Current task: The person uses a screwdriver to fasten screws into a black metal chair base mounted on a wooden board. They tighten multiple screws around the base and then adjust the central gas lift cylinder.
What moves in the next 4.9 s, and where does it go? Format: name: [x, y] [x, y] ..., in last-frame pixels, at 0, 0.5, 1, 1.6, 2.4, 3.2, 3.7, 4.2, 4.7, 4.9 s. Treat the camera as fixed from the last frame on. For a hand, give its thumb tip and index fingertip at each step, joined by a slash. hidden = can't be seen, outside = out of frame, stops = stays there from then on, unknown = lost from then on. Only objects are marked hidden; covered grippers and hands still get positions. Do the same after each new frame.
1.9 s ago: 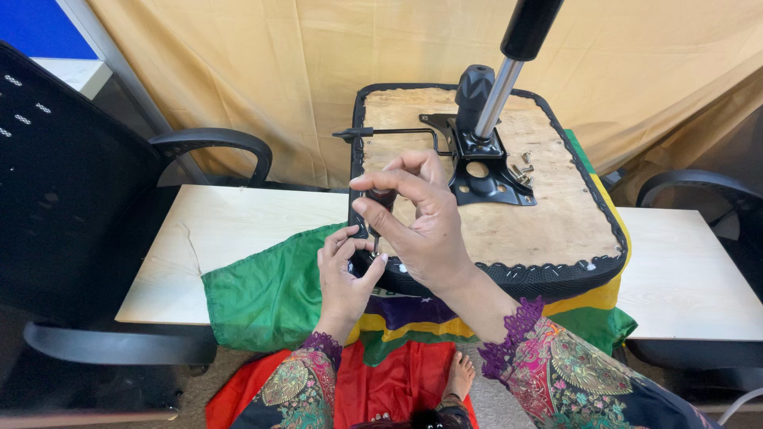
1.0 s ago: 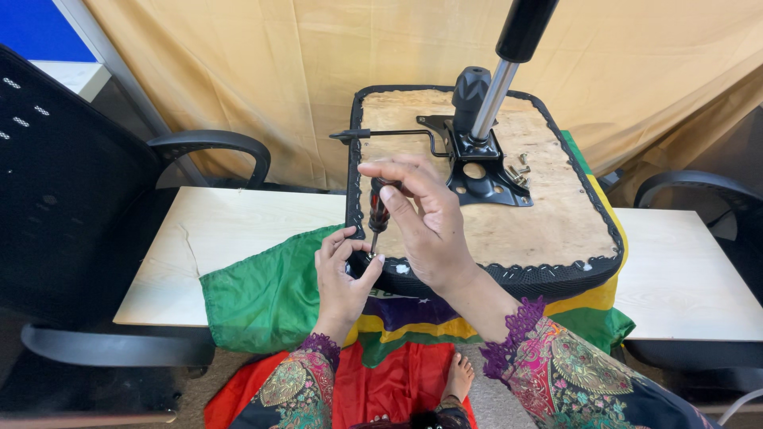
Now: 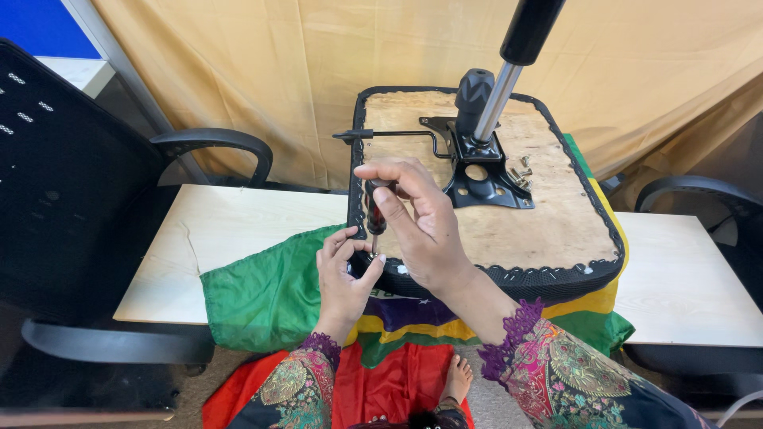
right hand: [377, 193]/[361, 178] [377, 195]/[361, 178] [390, 185]/[372, 168] [375, 197]/[365, 173] [358, 211]/[349, 191] [379, 195]/[361, 177] [386, 188]/[368, 171] [375, 197]/[361, 179] [371, 193]/[366, 170] [383, 188]/[367, 157]

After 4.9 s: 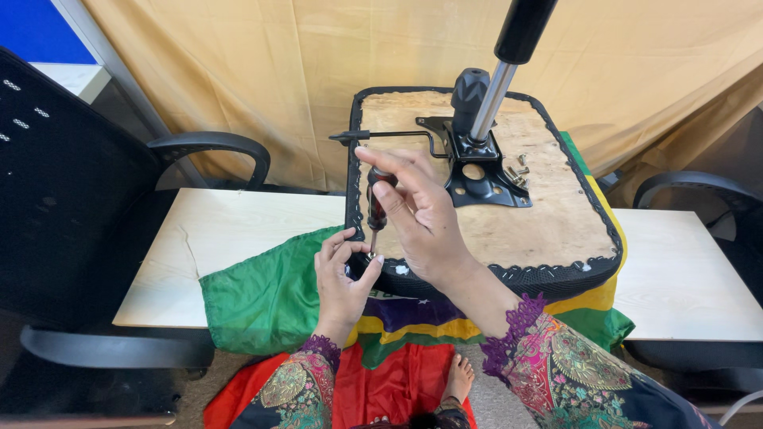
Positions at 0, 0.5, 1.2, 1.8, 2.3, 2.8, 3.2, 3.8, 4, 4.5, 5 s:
red and black screwdriver: [378, 211] [377, 215] [373, 218] [370, 219] [370, 221] [372, 222] [373, 217] [371, 224] [368, 224] [370, 217] [436, 169]
right hand: [379, 190]/[363, 159] [365, 196]/[358, 169] [369, 196]/[351, 178] [369, 199]/[353, 182] [362, 201]/[350, 185] [361, 203]/[353, 185] [374, 196]/[359, 177] [362, 207]/[357, 190] [359, 206]/[348, 190] [360, 214]/[349, 187] [447, 155]/[454, 117]

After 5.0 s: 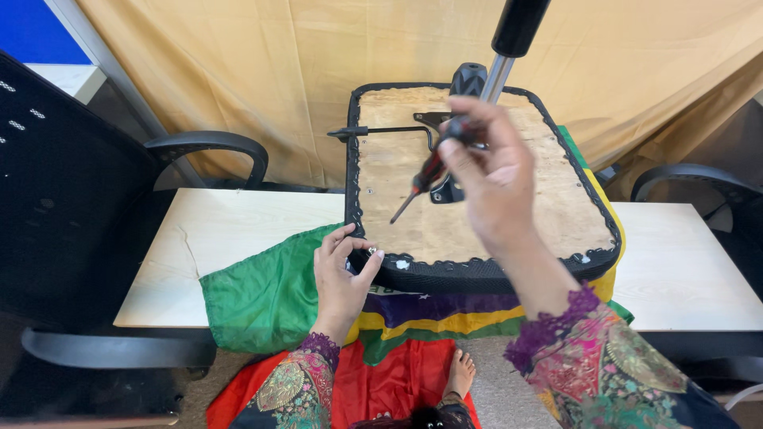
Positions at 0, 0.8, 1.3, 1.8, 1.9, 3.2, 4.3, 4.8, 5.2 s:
red and black screwdriver: [434, 164] [578, 201] [569, 198] stops
left hand: [380, 255]/[370, 247] [364, 254]/[382, 252] [374, 247]/[374, 248] [373, 254]/[384, 252] [369, 254]/[380, 252] [379, 248]/[383, 241] [371, 256]/[375, 248] [375, 257]/[373, 244] [382, 256]/[369, 253]
right hand: [445, 150]/[452, 112] [580, 217]/[594, 217] [560, 224]/[564, 217] [555, 224]/[563, 215] [555, 223]/[562, 214] [553, 223]/[558, 218] stops

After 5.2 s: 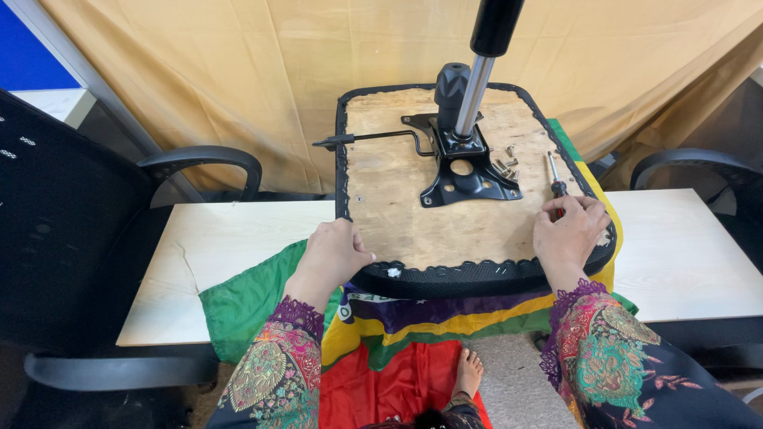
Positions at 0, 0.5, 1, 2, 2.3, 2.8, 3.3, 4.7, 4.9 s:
left hand: [371, 258]/[358, 256] [362, 254]/[366, 253] [363, 262]/[371, 255] [361, 253]/[363, 254] [375, 260]/[357, 254] [361, 255]/[362, 255] [358, 264]/[369, 258] [376, 258]/[351, 253] [354, 263]/[368, 258]

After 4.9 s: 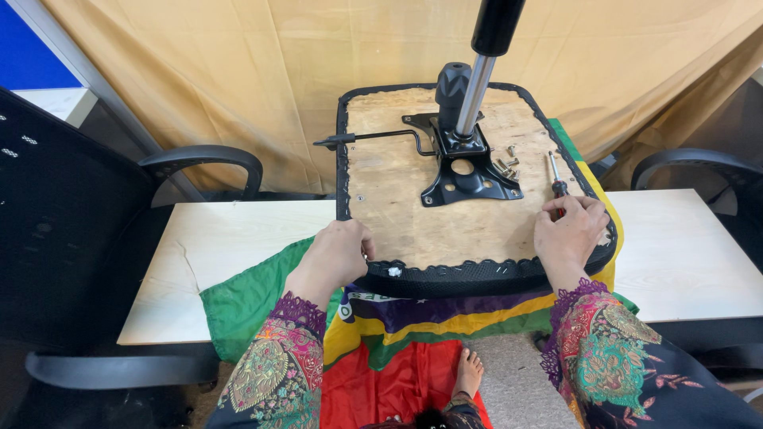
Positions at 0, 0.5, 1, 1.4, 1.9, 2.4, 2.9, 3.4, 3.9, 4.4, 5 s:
left hand: [356, 260]/[369, 255] [373, 251]/[353, 245] [357, 253]/[363, 253] [370, 252]/[351, 242] [358, 249]/[365, 249] [358, 252]/[369, 250] [376, 252]/[350, 250] [367, 257]/[356, 253] [357, 255]/[368, 251] [374, 258]/[349, 256] [366, 250]/[355, 247]

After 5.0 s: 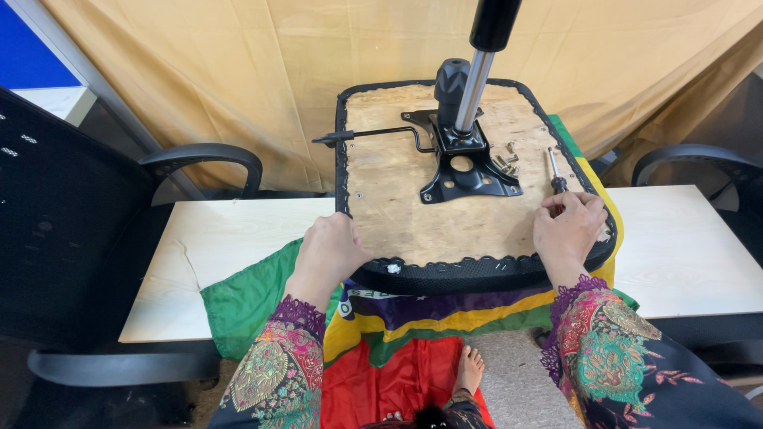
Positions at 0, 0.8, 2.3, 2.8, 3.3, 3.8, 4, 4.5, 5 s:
small metal screw: hidden hidden hidden [445, 196] [482, 187] [524, 157] [516, 156] hidden hidden
left hand: [365, 248]/[355, 245] [371, 249]/[349, 244] [405, 220]/[400, 219] [442, 202]/[442, 201] [444, 213]/[428, 196] [414, 183]/[401, 164] [413, 173]/[399, 159] [408, 169]/[394, 154] [405, 168]/[389, 156]
right hand: [544, 211]/[545, 209] [545, 212]/[545, 211] [544, 197]/[553, 191] [452, 193]/[439, 196] [483, 186]/[488, 182] [529, 159]/[528, 152] [522, 160]/[522, 157] [505, 151]/[501, 135] [496, 162]/[494, 155]

